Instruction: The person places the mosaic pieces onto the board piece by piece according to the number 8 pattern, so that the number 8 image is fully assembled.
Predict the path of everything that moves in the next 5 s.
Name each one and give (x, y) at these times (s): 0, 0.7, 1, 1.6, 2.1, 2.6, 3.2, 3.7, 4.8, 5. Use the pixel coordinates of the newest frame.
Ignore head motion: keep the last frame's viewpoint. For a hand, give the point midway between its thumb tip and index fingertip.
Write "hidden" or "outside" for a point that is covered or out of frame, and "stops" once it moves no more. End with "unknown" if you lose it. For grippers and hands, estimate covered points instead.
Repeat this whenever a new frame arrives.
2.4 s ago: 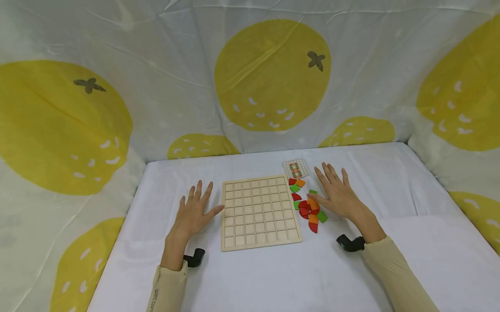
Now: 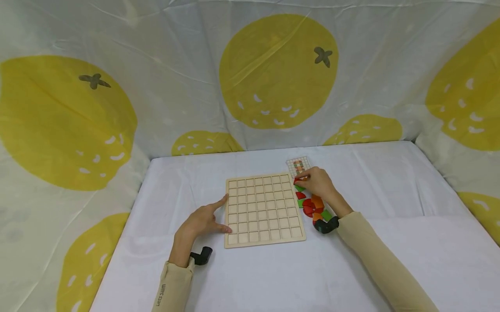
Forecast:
red quarter-circle mosaic piece: (296, 181) (299, 182) (300, 181) (301, 182) (297, 180) (273, 187) (271, 188) stops
green square mosaic piece: (300, 188) hidden hidden hidden hidden (310, 192) stops
right hand: (288, 182) (289, 185) (292, 183) (294, 182) (287, 182) (264, 189) (263, 189) (260, 188) (291, 185) (300, 183)

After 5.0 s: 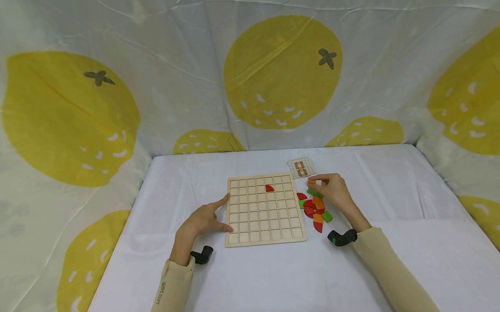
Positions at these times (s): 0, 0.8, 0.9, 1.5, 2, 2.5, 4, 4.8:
orange square mosaic piece: (312, 182) (307, 183) (307, 183) (304, 183) (282, 185) (266, 189) (260, 189) (261, 189)
right hand: (302, 184) (303, 184) (303, 185) (300, 183) (276, 186) (261, 189) (254, 188) (291, 187)

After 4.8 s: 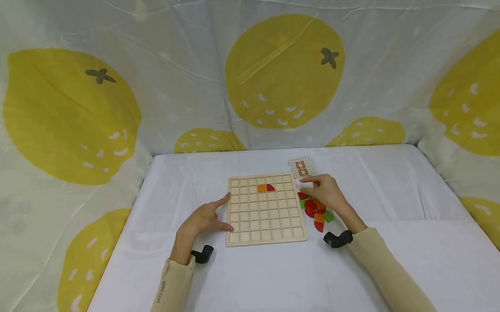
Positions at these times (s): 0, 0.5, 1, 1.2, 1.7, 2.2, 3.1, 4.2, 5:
green square mosaic piece: (310, 192) (310, 192) (309, 190) (308, 190) (308, 188) (288, 191) (275, 196) stops
right hand: (293, 186) (304, 194) (304, 191) (305, 192) (303, 191) (282, 193) (269, 195) (266, 195) (299, 194)

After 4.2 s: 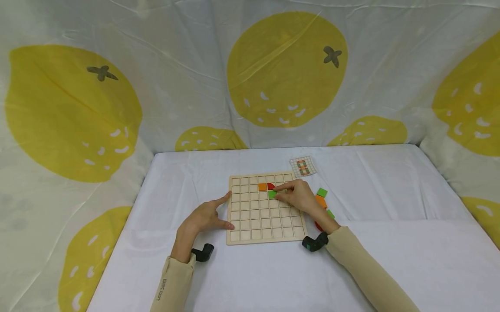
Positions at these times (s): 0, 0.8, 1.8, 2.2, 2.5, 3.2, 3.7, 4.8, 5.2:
red quarter-circle mosaic piece: (311, 203) (311, 203) (311, 200) (311, 199) (311, 199) (311, 202) (311, 204) (286, 205) (276, 204)
right hand: (267, 194) (300, 193) (303, 202) (304, 202) (301, 202) (304, 204) (307, 207) (278, 208) (268, 205)

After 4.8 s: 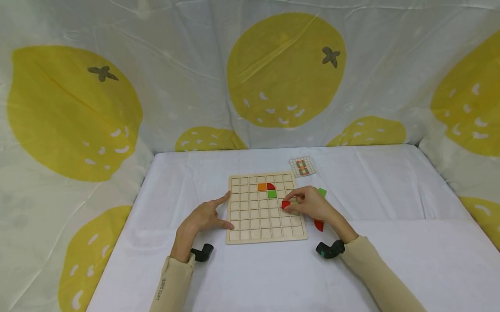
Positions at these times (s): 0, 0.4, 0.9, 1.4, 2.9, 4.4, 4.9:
red quarter-circle mosaic piece: (285, 205) (275, 203) stops
orange square mosaic piece: hidden hidden hidden hidden (320, 205) (311, 201) (282, 202)
right hand: (277, 208) (267, 205) (267, 204) (265, 203) (314, 204) (306, 204) (277, 204)

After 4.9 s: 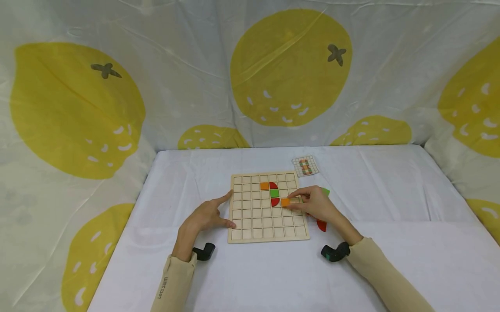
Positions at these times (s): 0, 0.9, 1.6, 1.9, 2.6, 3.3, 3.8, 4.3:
orange square mosaic piece: (285, 202) (268, 203) stops
right hand: (280, 204) (262, 204) (259, 203) (257, 204) (298, 199) (305, 206) (300, 213) (304, 212)

